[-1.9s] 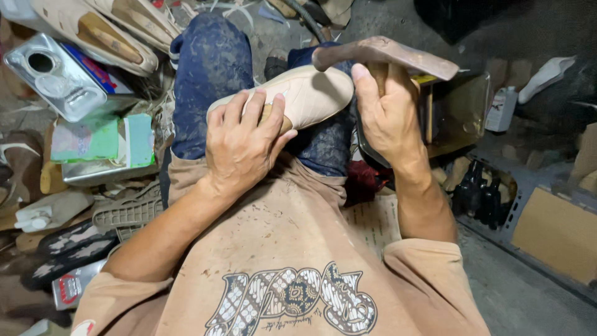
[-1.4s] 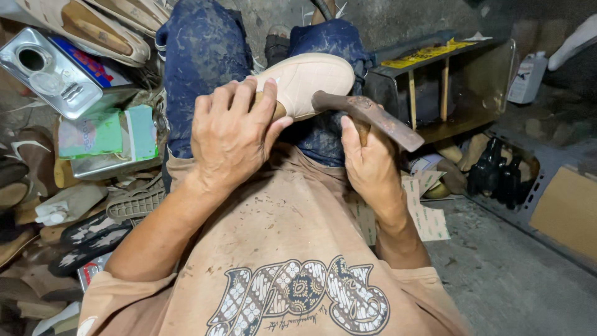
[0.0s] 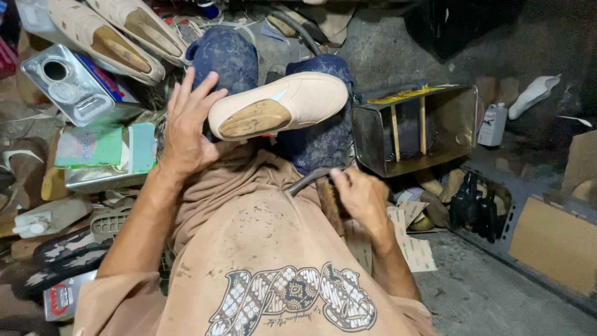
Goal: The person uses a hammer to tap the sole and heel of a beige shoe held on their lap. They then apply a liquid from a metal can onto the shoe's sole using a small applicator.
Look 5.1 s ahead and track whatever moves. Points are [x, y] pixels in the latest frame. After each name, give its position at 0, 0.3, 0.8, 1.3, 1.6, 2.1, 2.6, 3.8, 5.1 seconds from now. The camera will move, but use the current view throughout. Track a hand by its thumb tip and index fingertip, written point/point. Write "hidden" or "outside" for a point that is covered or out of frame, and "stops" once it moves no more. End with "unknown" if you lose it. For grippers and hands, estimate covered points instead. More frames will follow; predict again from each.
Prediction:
beige slip-on shoe on wooden last: [278, 106] [316, 126] [271, 123] [259, 116] [265, 118] [334, 236] [351, 249] [326, 199] [316, 210]
left hand: [252, 148]/[226, 95] [307, 174]/[286, 98] [241, 91]/[272, 85] [232, 89]/[266, 91] [226, 87]/[256, 82] [335, 186]/[358, 195] [317, 231]/[351, 237] [300, 147]/[354, 122] [310, 142]/[351, 150]
right hand: [339, 178]/[345, 186] [325, 155]/[371, 94] [345, 142]/[344, 119] [328, 155]/[326, 138] [329, 157]/[326, 140] [454, 191]/[413, 198] [505, 243]/[452, 233] [342, 222]/[314, 239] outside/[345, 254]

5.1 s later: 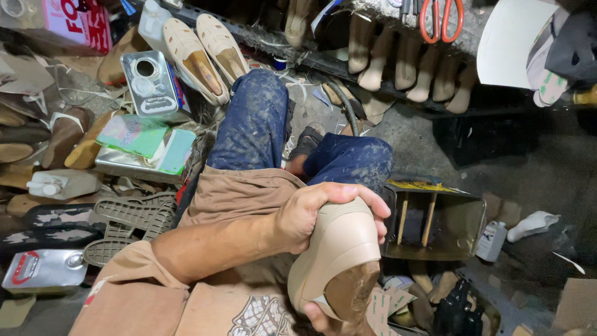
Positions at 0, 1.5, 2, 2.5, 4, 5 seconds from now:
beige slip-on shoe on wooden last: [338, 261] [338, 286] [330, 286] [316, 275] [325, 190] [305, 203]
left hand: [355, 201]/[387, 219] [359, 246]/[389, 284] [351, 252]/[381, 281] [375, 222]/[409, 243] [186, 115]/[194, 112] [230, 150]/[232, 145]
right hand: outside/[349, 314] outside/[346, 317] outside/[336, 319] outside/[300, 319] [309, 224]/[322, 187] [338, 188]/[331, 176]

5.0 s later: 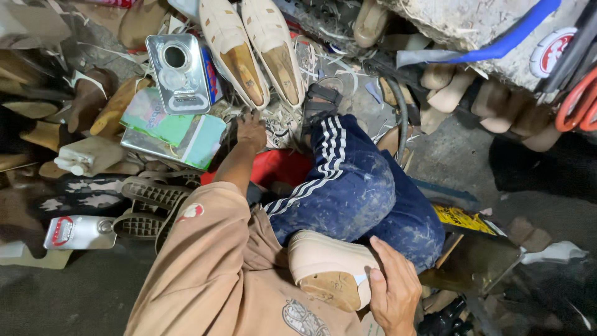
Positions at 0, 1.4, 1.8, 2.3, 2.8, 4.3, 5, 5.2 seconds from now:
beige slip-on shoe on wooden last: [338, 269] [339, 267] [333, 255] stops
pointed cardboard applicator with green print: hidden [260, 156] [258, 159] [297, 229] [352, 165] [309, 259] [278, 235] [277, 236]
open rectangular metal can with blue and red label: [183, 75] [183, 75] [183, 75] [183, 75] [183, 75] [187, 219] [197, 236] [197, 233]
left hand: [261, 136]/[263, 128] [243, 148]/[244, 137] [231, 164]/[228, 155] [275, 226]/[284, 210] [218, 128]/[148, 117] [207, 255]/[159, 219] [219, 261]/[202, 229] [215, 259]/[201, 227]
right hand: [379, 273]/[374, 247] [397, 275]/[393, 250] [319, 207]/[322, 175] [306, 252]/[303, 197] [365, 186]/[363, 170] [326, 270]/[321, 270] [296, 249]/[298, 249] [294, 249]/[293, 249]

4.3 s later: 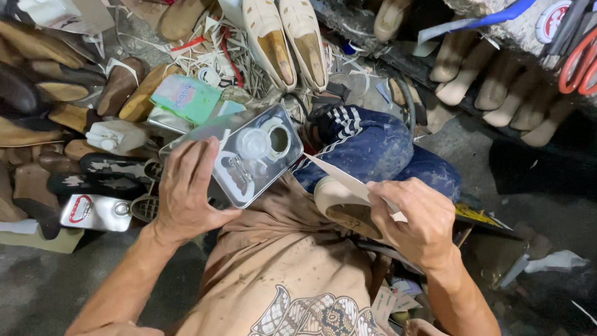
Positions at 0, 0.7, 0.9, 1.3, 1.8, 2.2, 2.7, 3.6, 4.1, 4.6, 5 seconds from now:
beige slip-on shoe on wooden last: [354, 207] [354, 207] [354, 207] [354, 207] [354, 207] [354, 207] [354, 207] [354, 207] [354, 207] [354, 207] [368, 228]
pointed cardboard applicator with green print: [354, 185] [323, 169] [323, 169] [340, 177] [336, 173] [322, 165] [325, 162] [446, 146] [537, 207] [583, 299] [476, 243]
open rectangular metal can with blue and red label: [238, 157] [249, 168] [250, 167] [248, 156] [245, 156] [247, 156] [254, 156] [211, 110] [191, 48] [220, 68] [220, 68]
left hand: [245, 204]/[219, 148] [259, 206]/[258, 156] [255, 205]/[257, 156] [247, 197]/[232, 145] [244, 196]/[230, 145] [253, 197]/[258, 146] [264, 197]/[275, 144] [223, 159]/[148, 114] [201, 69]/[141, 46] [259, 97]/[198, 85] [342, 252]/[336, 190]
right hand: [370, 196]/[367, 191] [341, 180]/[342, 181] [340, 179]/[337, 180] [363, 188]/[359, 193] [358, 181]/[357, 186] [337, 180]/[341, 179] [338, 174]/[339, 174] [494, 177]/[508, 170] [520, 234]/[544, 226] [583, 315]/[560, 290] [472, 248]/[464, 249]

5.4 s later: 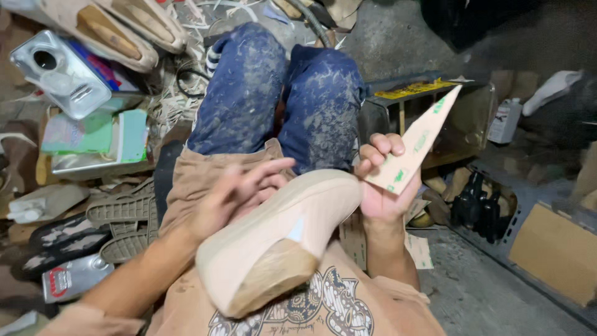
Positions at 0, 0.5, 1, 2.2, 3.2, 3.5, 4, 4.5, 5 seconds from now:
beige slip-on shoe on wooden last: [278, 238] [273, 276] [249, 271] [235, 298] [233, 298] [232, 298] [231, 298] [236, 295] [239, 296]
pointed cardboard applicator with green print: [414, 146] [468, 176] [419, 214] [366, 247] [355, 243] [350, 241] [348, 239] [362, 242] [360, 245]
left hand: [229, 173]/[289, 166] [320, 228]/[340, 237] [275, 222]/[325, 224] [277, 225]/[321, 227] [281, 224]/[320, 225] [282, 225]/[320, 225] [282, 223]/[321, 224] [280, 228]/[321, 225] [286, 228]/[325, 225]
right hand: [416, 155]/[402, 158] [457, 207]/[458, 179] [430, 225]/[426, 201] [366, 248]/[369, 250] [370, 253]/[359, 245] [366, 258]/[355, 244] [364, 258]/[353, 241] [377, 247]/[367, 244] [376, 258]/[365, 247]

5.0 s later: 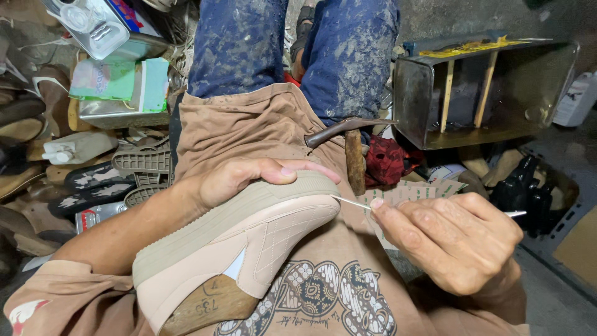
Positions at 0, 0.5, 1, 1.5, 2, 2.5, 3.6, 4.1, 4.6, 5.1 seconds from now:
beige slip-on shoe on wooden last: [234, 252] [235, 251] [233, 252] [231, 253] [233, 240] [236, 245] [281, 249] [283, 256] stops
pointed cardboard applicator with green print: [375, 209] [376, 209] [372, 211] [368, 207] [389, 234] [356, 227] [406, 209] [341, 238] [353, 239] [355, 237]
left hand: [289, 183]/[337, 187] [291, 180]/[338, 186] [289, 181]/[338, 188] [293, 182]/[336, 192] [286, 176]/[337, 187] [294, 186]/[342, 197] [355, 195]/[361, 210] [360, 210]/[362, 230] [362, 211]/[363, 227] [364, 209]/[364, 226]
right hand: [392, 226]/[380, 212] [394, 230]/[378, 210] [391, 232]/[375, 212] [387, 227]/[373, 209] [355, 231]/[364, 184] [335, 235]/[326, 201] [418, 216]/[421, 209] [334, 269]/[323, 246] [329, 280]/[314, 257] [326, 270]/[319, 250]

